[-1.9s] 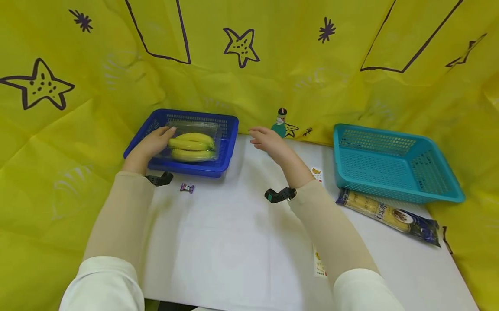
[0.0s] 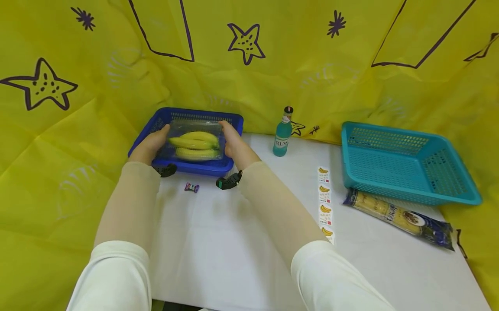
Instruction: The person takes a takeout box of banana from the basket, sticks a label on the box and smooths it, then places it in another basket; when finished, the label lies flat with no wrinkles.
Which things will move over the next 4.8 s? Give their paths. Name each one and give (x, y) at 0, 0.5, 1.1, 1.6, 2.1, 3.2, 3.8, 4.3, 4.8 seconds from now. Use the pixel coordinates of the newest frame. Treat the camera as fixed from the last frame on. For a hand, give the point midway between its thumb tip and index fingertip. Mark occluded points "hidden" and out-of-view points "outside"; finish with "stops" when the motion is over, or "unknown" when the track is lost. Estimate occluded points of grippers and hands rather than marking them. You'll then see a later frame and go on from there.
clear plastic box of bananas: (195, 143) (196, 143) (192, 139) (189, 130) (200, 129) (259, 153) (275, 162) (282, 166) (281, 171)
left hand: (168, 127) (169, 127) (166, 121) (162, 114) (170, 113) (228, 136) (243, 147) (252, 152) (253, 157)
right hand: (225, 123) (223, 123) (220, 123) (223, 119) (239, 121) (304, 142) (318, 148) (325, 155) (321, 160)

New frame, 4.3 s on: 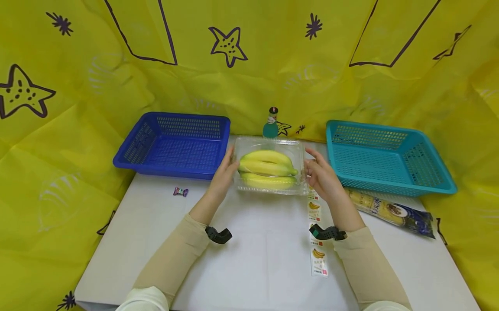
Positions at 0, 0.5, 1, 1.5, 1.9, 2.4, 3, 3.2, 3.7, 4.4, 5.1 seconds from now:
right hand: (310, 153) (306, 158) (302, 161) (301, 162) (301, 162) (304, 163) (315, 178) (316, 185) (314, 189) (309, 193) (307, 193)

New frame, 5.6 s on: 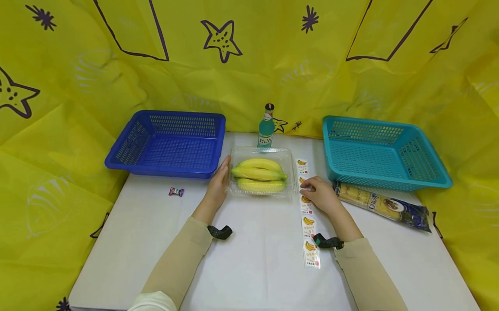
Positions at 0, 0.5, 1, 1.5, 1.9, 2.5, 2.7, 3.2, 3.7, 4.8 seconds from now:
right hand: (305, 190) (305, 190) (307, 190) (309, 186) (307, 186) (305, 188) (305, 188) (307, 186) (307, 183) (312, 177)

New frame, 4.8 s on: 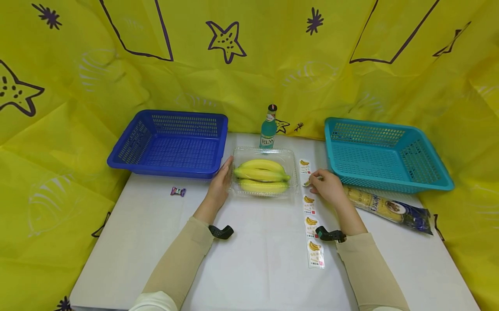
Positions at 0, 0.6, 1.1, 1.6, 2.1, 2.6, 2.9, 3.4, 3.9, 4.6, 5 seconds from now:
white banana label: (309, 184) (311, 186) (308, 182) (307, 172) (297, 162) (278, 160) (269, 160) (265, 160) stops
right hand: (314, 179) (317, 181) (313, 177) (314, 167) (305, 158) (286, 156) (275, 156) (269, 157) (268, 158) (268, 160) (267, 162)

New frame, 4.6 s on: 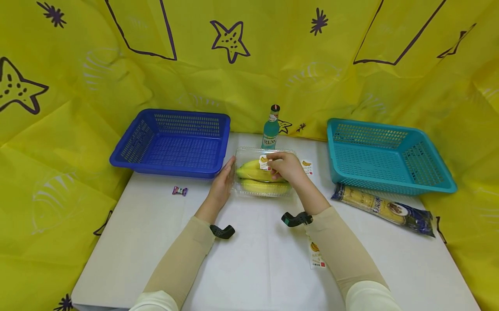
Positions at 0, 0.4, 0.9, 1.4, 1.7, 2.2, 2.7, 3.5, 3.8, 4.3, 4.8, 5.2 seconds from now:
right hand: (270, 161) (269, 162) (270, 163) (270, 163) (271, 164) (270, 164) (269, 164) (273, 165) (275, 162) (295, 154) (304, 160) (306, 166)

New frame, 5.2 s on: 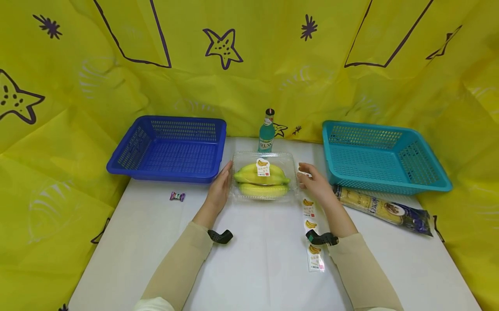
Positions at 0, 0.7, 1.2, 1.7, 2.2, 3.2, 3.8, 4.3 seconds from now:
clear plastic box of bananas: (263, 177) (263, 177) (263, 176) (266, 174) (276, 166) (314, 154) (337, 148) (353, 144)
white banana label: (263, 168) (263, 167) (264, 168) (266, 165) (275, 157) (315, 143) (341, 137) (358, 133)
left hand: (232, 166) (233, 166) (234, 166) (237, 165) (245, 156) (284, 142) (309, 133) (327, 136)
right hand: (302, 168) (299, 167) (299, 167) (303, 164) (315, 155) (358, 143) (380, 137) (396, 134)

